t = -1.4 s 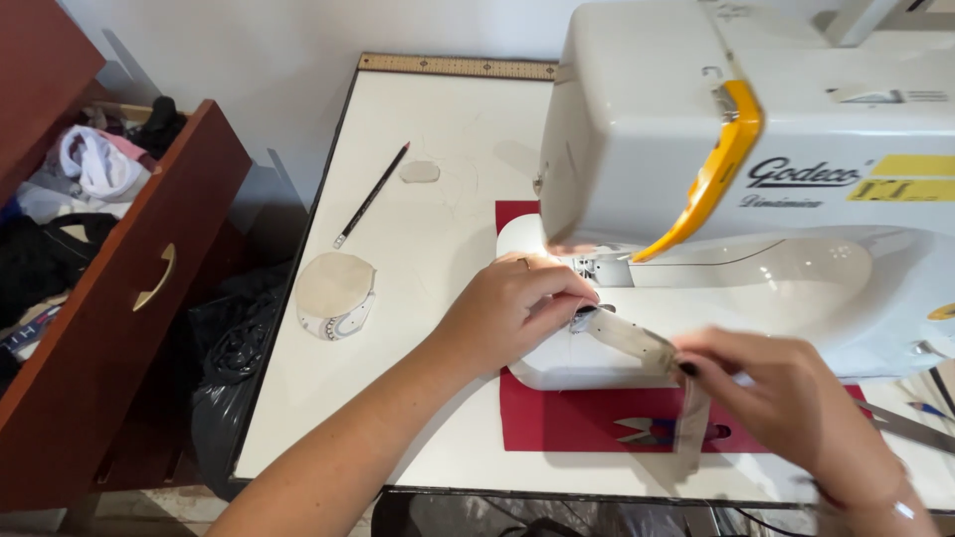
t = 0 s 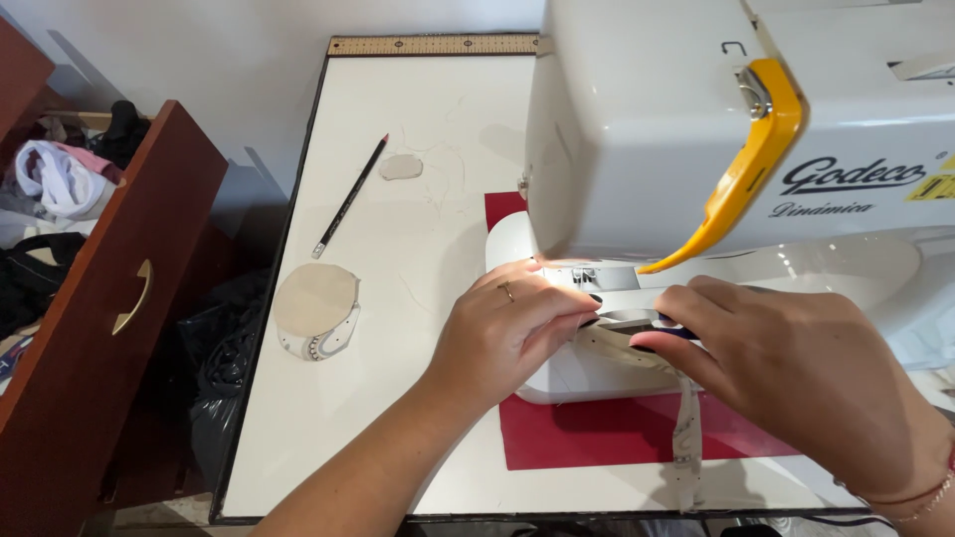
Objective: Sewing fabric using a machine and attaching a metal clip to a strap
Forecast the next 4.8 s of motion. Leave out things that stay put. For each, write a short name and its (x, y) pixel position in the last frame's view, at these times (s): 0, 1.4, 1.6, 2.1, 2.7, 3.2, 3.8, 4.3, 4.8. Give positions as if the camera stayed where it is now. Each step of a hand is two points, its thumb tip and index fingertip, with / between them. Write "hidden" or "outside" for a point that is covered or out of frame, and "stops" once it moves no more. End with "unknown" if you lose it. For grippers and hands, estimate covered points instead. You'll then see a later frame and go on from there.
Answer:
patterned fabric strap with metal clip: (671, 370) (601, 350) (568, 373) (479, 418) (431, 440) (441, 459) (528, 385) (526, 360) (557, 385)
blue thread snips: (649, 324) (654, 401) (599, 429) (654, 397) (648, 367) (653, 376) (643, 429) (672, 371) (650, 356)
left hand: (584, 314)/(588, 309) (536, 318)/(560, 308) (577, 326)/(596, 319) (513, 336)/(561, 284) (527, 338)/(543, 325) (540, 350)/(567, 343) (531, 375)/(560, 375) (531, 372)/(564, 337) (538, 383)/(598, 361)
right hand: (640, 348)/(700, 325) (636, 411)/(627, 385) (569, 410)/(560, 396) (635, 368)/(599, 339) (595, 332)/(588, 317) (597, 334)/(595, 327) (573, 436)/(577, 364) (626, 346)/(643, 312) (627, 357)/(614, 318)

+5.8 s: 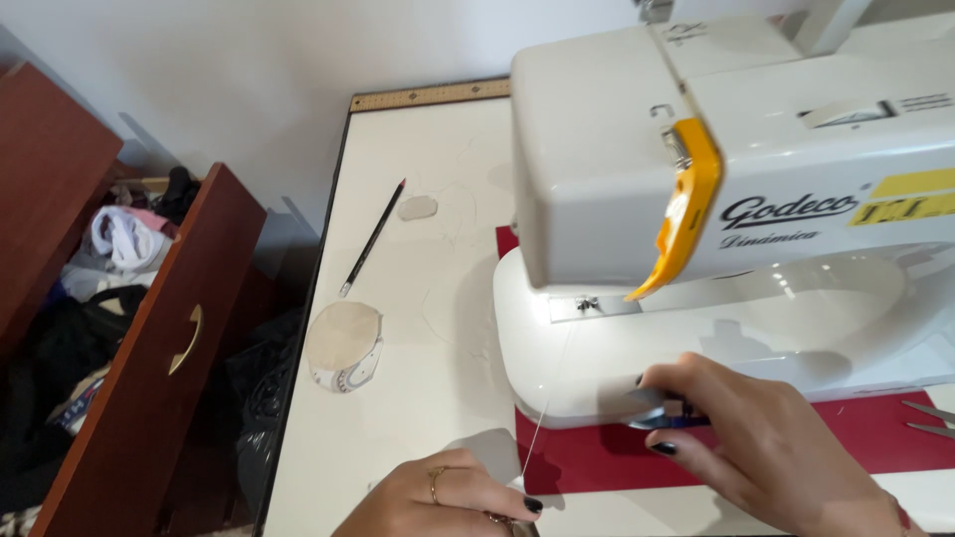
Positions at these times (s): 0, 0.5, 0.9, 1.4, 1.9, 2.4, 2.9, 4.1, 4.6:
patterned fabric strap with metal clip: (515, 507) (506, 483) (512, 478) (510, 480) (509, 479) (507, 481) (507, 479) (554, 524) (587, 519)
blue thread snips: (667, 412) (565, 442) (556, 445) (542, 450) (536, 446) (531, 444) (523, 440) outside outside
left hand: outside (508, 476)/(505, 455) (515, 472)/(515, 447) (511, 478)/(510, 453) (511, 476)/(507, 446) (508, 475)/(510, 447) (504, 470)/(506, 446) outside/(565, 519) outside/(579, 498)
right hand: (661, 441)/(655, 393) (631, 429)/(580, 411) (617, 482)/(572, 411) (614, 488)/(561, 419) (589, 495)/(555, 415) (585, 486)/(550, 413) (586, 468)/(540, 408) outside outside

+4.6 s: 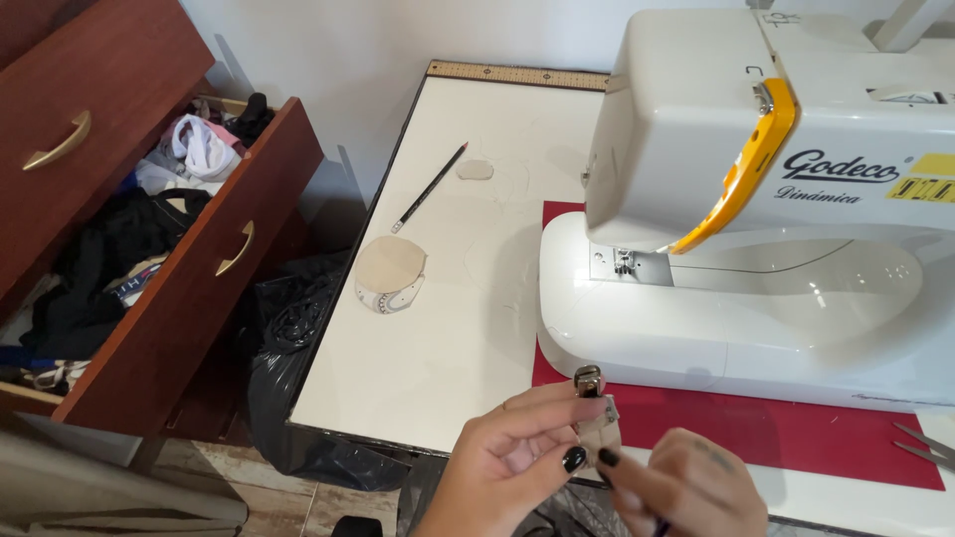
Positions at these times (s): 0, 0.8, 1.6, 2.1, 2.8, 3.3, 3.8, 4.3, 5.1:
patterned fabric strap with metal clip: (600, 430) (604, 443) (607, 435) (605, 428) (602, 419) (552, 462) (577, 435) (545, 438) (577, 469)
blue thread snips: (661, 527) (665, 470) (644, 460) (631, 447) (685, 436) (700, 504) hidden hidden (799, 454)
left hand: (581, 453)/(598, 408) (589, 470)/(610, 425) (593, 482)/(610, 431) (592, 480)/(609, 434) (594, 495)/(608, 425) (433, 359)/(464, 298) (609, 433)/(618, 398) (520, 392)/(558, 371) (523, 400)/(577, 367)
right hand: (611, 496)/(604, 447) (630, 489)/(645, 428) (619, 455)/(648, 421) (612, 447)/(641, 427) (624, 451)/(622, 414) (639, 478)/(634, 473) unknown

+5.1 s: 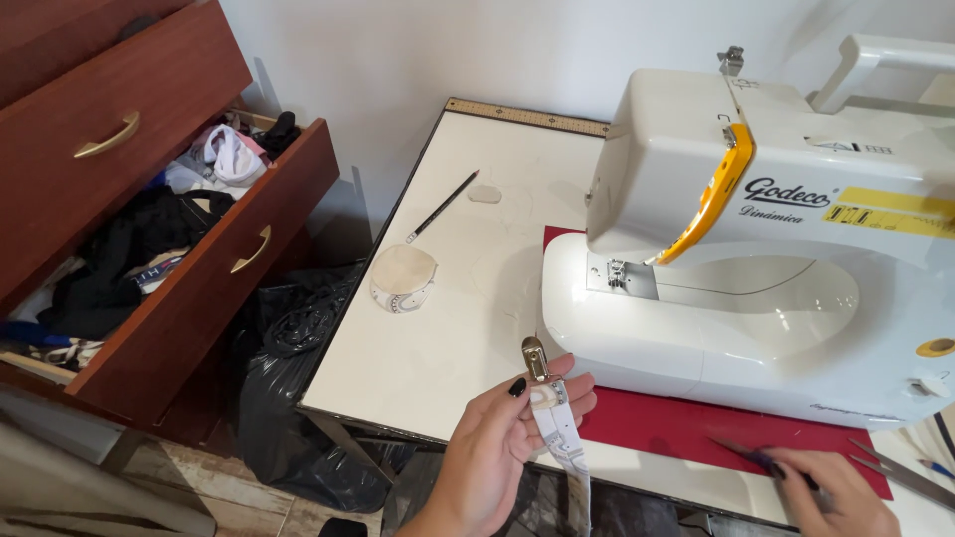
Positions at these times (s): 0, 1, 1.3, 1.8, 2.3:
patterned fabric strap with metal clip: (567, 447) (558, 435) (559, 409) (548, 405) (527, 414)
blue thread snips: (761, 461) hidden hidden (794, 459) (794, 459)
left hand: (523, 385)/(570, 361) (491, 446)/(498, 453) (456, 402)/(461, 403) (411, 379)/(433, 381) (419, 401)/(426, 393)
right hand: (784, 468)/(769, 452) (707, 433)/(701, 425) (717, 424)/(716, 412) (705, 459)/(707, 462) (666, 455)/(660, 453)

